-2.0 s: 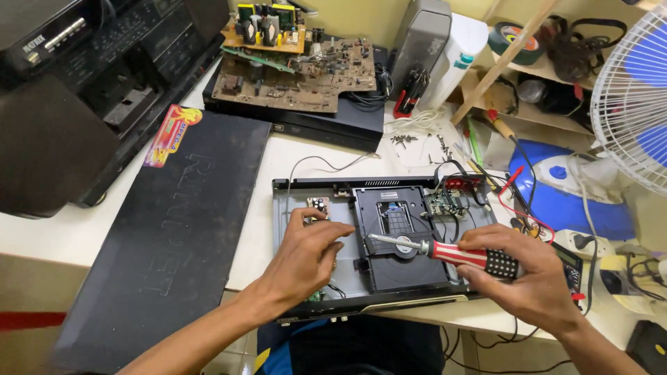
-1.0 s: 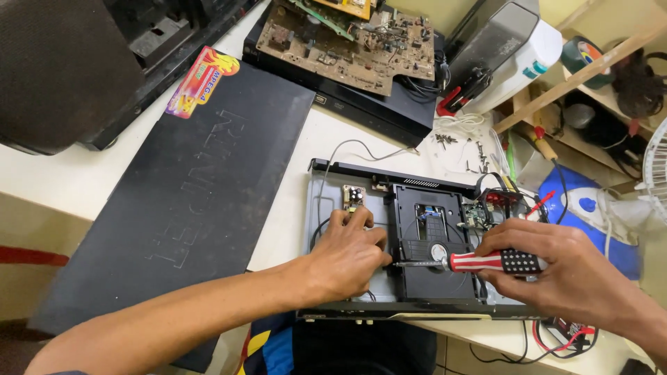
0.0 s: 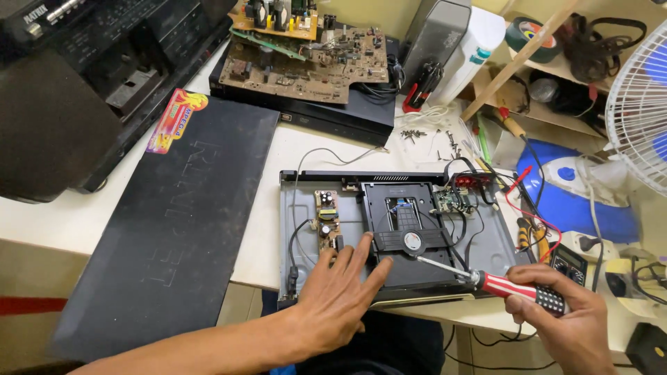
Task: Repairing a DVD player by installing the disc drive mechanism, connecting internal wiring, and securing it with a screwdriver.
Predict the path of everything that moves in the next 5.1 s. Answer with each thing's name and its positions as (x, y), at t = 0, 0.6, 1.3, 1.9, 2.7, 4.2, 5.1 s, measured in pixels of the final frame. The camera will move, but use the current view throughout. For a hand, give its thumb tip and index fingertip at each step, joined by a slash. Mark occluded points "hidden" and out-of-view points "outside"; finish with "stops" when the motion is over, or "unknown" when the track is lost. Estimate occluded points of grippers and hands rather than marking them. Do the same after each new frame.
screwdriver with stars-and-stripes handle: (490, 283) (492, 256) (484, 249) (544, 225) (510, 144) (492, 133) (493, 133)
left hand: (360, 332)/(390, 256) (375, 344)/(390, 256) (437, 217)/(440, 218) (417, 154)/(419, 148) (410, 162)/(416, 158) (410, 126)/(415, 118) (418, 133)/(416, 132)
right hand: (508, 300)/(513, 286) (507, 273)/(510, 258) (498, 266)/(500, 253) (559, 248)/(544, 229) (493, 158)/(498, 159) (474, 151)/(479, 148) (478, 151)/(480, 146)

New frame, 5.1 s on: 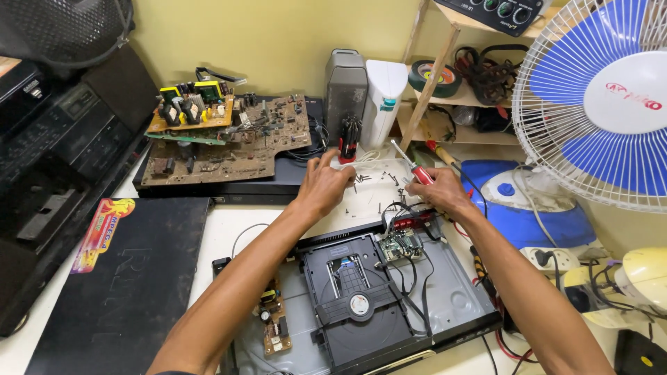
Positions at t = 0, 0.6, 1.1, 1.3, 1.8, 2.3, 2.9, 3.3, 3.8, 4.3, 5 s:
screwdriver with stars-and-stripes handle: (419, 172) (418, 172) (414, 170) (414, 172) (415, 172) (414, 171) (414, 170) (399, 171) (411, 186) (436, 193) (409, 174)
left hand: (350, 185)/(348, 184) (357, 190)/(356, 187) (352, 194)/(351, 188) (347, 197)/(346, 189) (344, 198)/(343, 194) (343, 196)/(342, 192) (344, 191)/(346, 188) (378, 184)/(380, 178) (394, 202)/(392, 190) outside/(389, 314) outside/(383, 349)
right hand: (410, 191)/(411, 186) (408, 189)/(411, 184) (408, 189)/(410, 186) (410, 189)/(411, 184) (413, 186)/(415, 181) (406, 187)/(411, 183) (413, 182)/(418, 175) (384, 184)/(388, 178) (394, 204)/(396, 196) (419, 207)/(422, 205) (404, 188)/(407, 174)

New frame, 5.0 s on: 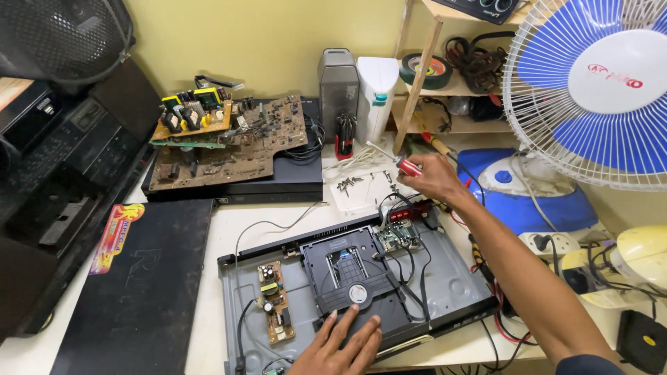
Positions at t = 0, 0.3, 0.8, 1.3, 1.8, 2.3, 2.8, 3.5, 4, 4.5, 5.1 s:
screwdriver with stars-and-stripes handle: (404, 166) (394, 171) (396, 172) (395, 171) (396, 169) (406, 176) (385, 225) (386, 233) (387, 233) (367, 249) (304, 306)
small screw: hidden hidden hidden hidden hidden (353, 155) (332, 194) (335, 204) (336, 211) (319, 268) (307, 321)
left hand: (381, 366)/(381, 333) (368, 356)/(375, 338) (355, 311)/(357, 297) (354, 204)/(354, 205) (349, 205)/(355, 205) (349, 158)/(352, 148) (325, 194)/(327, 186) (331, 204)/(333, 195) (335, 213)/(336, 203) (317, 274)/(320, 266) (301, 324)/(308, 324)
right hand: (399, 179)/(402, 166) (392, 186)/(395, 175) (399, 187)/(397, 172) (400, 189)/(396, 178) (399, 183)/(395, 172) (407, 195)/(403, 166) (386, 239)/(378, 212) (391, 245)/(381, 220) (401, 256)/(404, 227) (380, 256)/(392, 222) (308, 312)/(296, 281)

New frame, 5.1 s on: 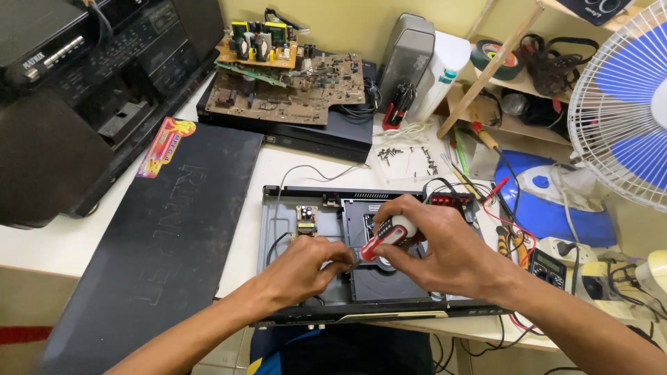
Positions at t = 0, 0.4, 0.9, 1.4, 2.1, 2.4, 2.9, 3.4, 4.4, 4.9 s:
screwdriver with stars-and-stripes handle: (377, 244) (362, 249) (359, 257) (358, 258) (358, 258) (355, 261) (355, 270) (354, 264) (369, 258) (363, 262)
small screw: (351, 267) (343, 273) (341, 275) hidden hidden hidden hidden (328, 281) (348, 274) hidden
left hand: (345, 268)/(352, 269) (341, 270)/(358, 259) (337, 269)/(352, 270) (352, 273)/(365, 251) (355, 264)/(371, 261) (361, 277)/(366, 254) (361, 283)/(368, 270) (337, 342)/(347, 258) (344, 332)/(342, 290) (346, 335)/(342, 287)
right hand: (379, 249)/(374, 219) (357, 258)/(358, 232) (374, 261)/(359, 251) (362, 269)/(352, 241) (356, 269)/(355, 254) (372, 268)/(347, 250) (358, 279)/(351, 261) (379, 275)/(359, 252) (376, 267)/(389, 250) (371, 266)/(372, 251)

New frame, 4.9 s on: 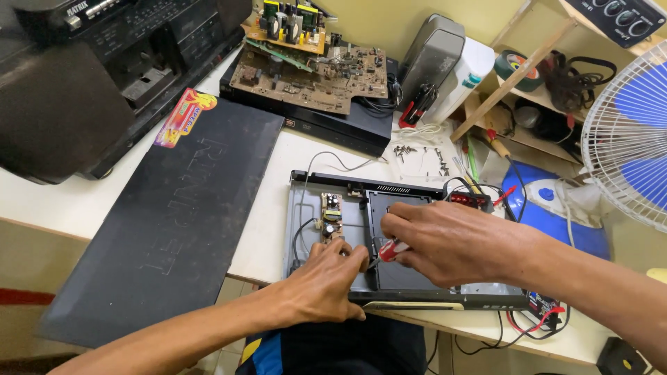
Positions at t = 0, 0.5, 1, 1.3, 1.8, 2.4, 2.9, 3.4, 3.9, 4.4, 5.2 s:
screwdriver with stars-and-stripes handle: (391, 251) (394, 254) (394, 251) (394, 248) (402, 241) (429, 244) (443, 224) (480, 182) (480, 148) (475, 146) (468, 149)
small screw: hidden hidden hidden (368, 267) (367, 263) (374, 258) (388, 216) hidden hidden hidden hidden
left hand: (362, 322)/(360, 275) (363, 322)/(364, 274) (354, 334)/(367, 264) (331, 314)/(360, 273) (358, 324)/(365, 256) (378, 270)/(375, 258) (390, 225)/(380, 227) (400, 175)/(402, 165) (401, 168)/(406, 160) stops
right hand: (399, 256)/(400, 242) (427, 255)/(405, 248) (387, 252)/(405, 246) (391, 251)/(402, 247) (406, 239)/(408, 237) (434, 246)/(427, 238) (461, 236)/(442, 212) (484, 193)/(476, 189) (472, 161)/(478, 168) (462, 164)/(462, 158) (460, 162)/(461, 152)

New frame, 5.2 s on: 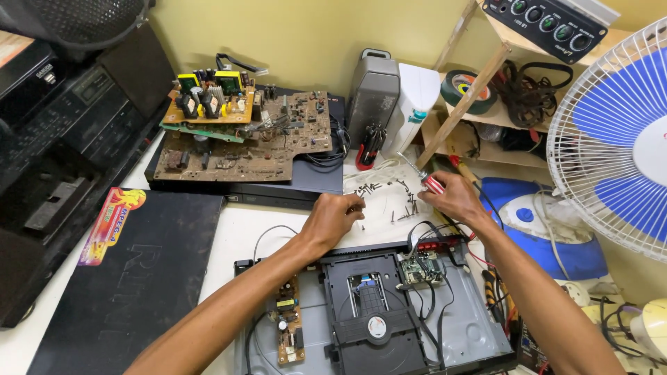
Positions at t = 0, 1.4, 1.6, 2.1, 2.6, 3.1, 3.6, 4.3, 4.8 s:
screwdriver with stars-and-stripes handle: (429, 181) (408, 188) (410, 183) (436, 192) (442, 192) (442, 191) (443, 194) (437, 198) (447, 204)
left hand: (361, 218)/(364, 211) (362, 223)/(365, 215) (363, 222)/(366, 214) (371, 215)/(370, 210) (373, 218)/(370, 209) (369, 213)/(368, 211) (381, 212)/(380, 200) (391, 206)/(393, 202) (399, 197)/(398, 196)
right hand: (424, 197)/(424, 184) (410, 200)/(408, 195) (409, 195)/(409, 189) (437, 206)/(437, 192) (448, 199)/(445, 187) (448, 201)/(444, 188) (448, 198)/(443, 188) (441, 207)/(439, 194) (453, 215)/(447, 202)

